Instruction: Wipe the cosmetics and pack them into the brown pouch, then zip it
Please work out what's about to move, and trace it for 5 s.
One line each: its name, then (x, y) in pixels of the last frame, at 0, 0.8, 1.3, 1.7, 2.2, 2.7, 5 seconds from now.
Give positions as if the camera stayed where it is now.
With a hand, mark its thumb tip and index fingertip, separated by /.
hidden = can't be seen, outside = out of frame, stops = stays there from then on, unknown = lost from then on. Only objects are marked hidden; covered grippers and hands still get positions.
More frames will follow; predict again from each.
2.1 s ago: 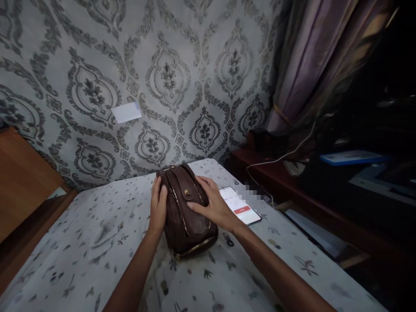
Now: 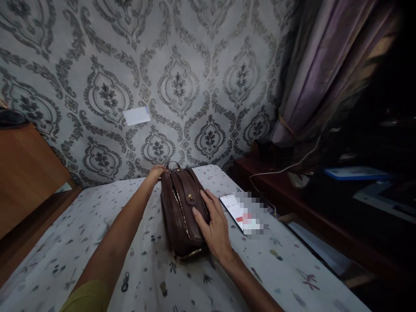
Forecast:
left hand: (169, 166)/(167, 166) (176, 160)/(175, 161) (182, 161)/(180, 161) (183, 164)/(181, 165) (181, 160)/(180, 160) unknown

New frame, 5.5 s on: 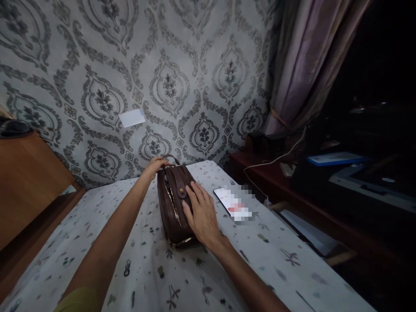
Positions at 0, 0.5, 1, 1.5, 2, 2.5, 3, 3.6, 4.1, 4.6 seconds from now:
left hand: (169, 159)/(169, 159) (180, 156)/(179, 155) (170, 159)/(170, 158) (165, 162)/(163, 159) (166, 167)/(164, 166) (166, 165)/(164, 166) (167, 165)/(165, 167) (166, 167)/(164, 166) (168, 169)/(168, 170) (182, 162)/(179, 162)
right hand: (186, 201)/(185, 187) (185, 201)/(185, 187) (186, 200)/(185, 187) (185, 200)/(186, 187) (186, 200)/(186, 186) (169, 209)/(173, 197) (167, 211)/(173, 192) stops

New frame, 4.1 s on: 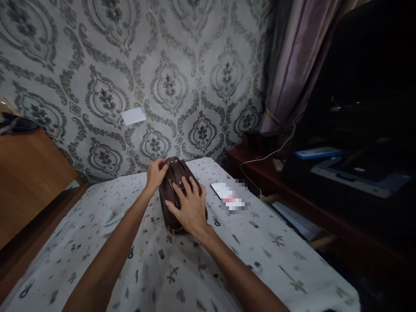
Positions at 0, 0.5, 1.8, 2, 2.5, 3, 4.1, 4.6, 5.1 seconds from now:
left hand: (168, 163)/(168, 164) (181, 157)/(178, 157) (168, 160)/(166, 158) (168, 161)/(165, 160) (167, 164)/(164, 163) (168, 165)/(164, 169) (185, 163)/(179, 167) (180, 166)/(176, 166) (168, 168)/(164, 172)

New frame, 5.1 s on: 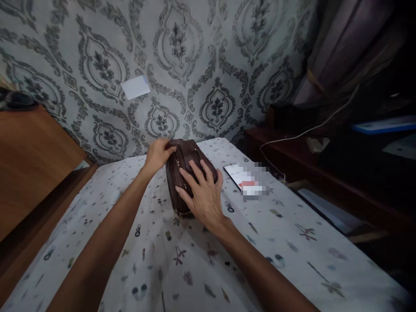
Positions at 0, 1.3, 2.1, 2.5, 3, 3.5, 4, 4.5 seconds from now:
left hand: (175, 148)/(171, 152) (197, 145)/(190, 150) (180, 155)/(178, 153) (177, 153)/(173, 159) (181, 158)/(177, 162) (202, 155)/(202, 156) (205, 161)/(203, 164) (176, 163)/(180, 163)
right hand: (178, 184)/(179, 170) (190, 190)/(196, 170) (192, 192)/(183, 177) (187, 193)/(182, 179) (188, 194)/(186, 176) (194, 189)/(199, 175) (194, 189)/(199, 176) (191, 196)/(186, 185)

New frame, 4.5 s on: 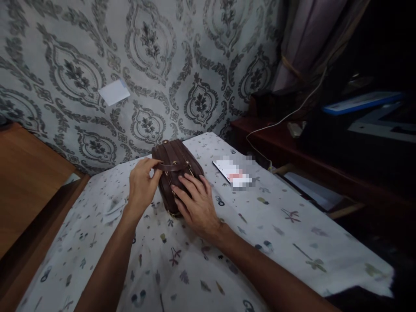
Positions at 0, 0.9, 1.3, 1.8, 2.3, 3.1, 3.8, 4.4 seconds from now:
left hand: (159, 167)/(164, 166) (178, 179)/(181, 164) (189, 165)/(191, 163) (191, 169)/(192, 171) (182, 163)/(183, 165) (170, 174)/(176, 170) (165, 182)/(168, 180) (185, 187)/(190, 172)
right hand: (178, 197)/(172, 187) (195, 182)/(196, 170) (192, 182)/(201, 168) (193, 179)/(199, 168) (182, 197)/(197, 164) (188, 189)/(197, 164) (188, 189)/(197, 163) (195, 182)/(197, 165)

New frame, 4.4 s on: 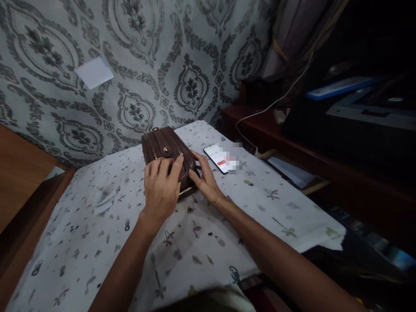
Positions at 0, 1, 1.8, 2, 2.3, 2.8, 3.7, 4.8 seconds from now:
left hand: (177, 173)/(181, 158) (185, 182)/(190, 175) (155, 166)/(158, 169) (156, 166)/(156, 171) (160, 169)/(159, 173) (180, 152)/(181, 156) (181, 160)/(181, 158) (181, 157)/(179, 161)
right hand: (186, 168)/(188, 151) (187, 168)/(189, 151) (183, 162)/(180, 158) (183, 159)/(181, 159) (183, 157)/(181, 158) (184, 167)/(188, 149) (182, 174)/(188, 149) (179, 177)/(189, 149)

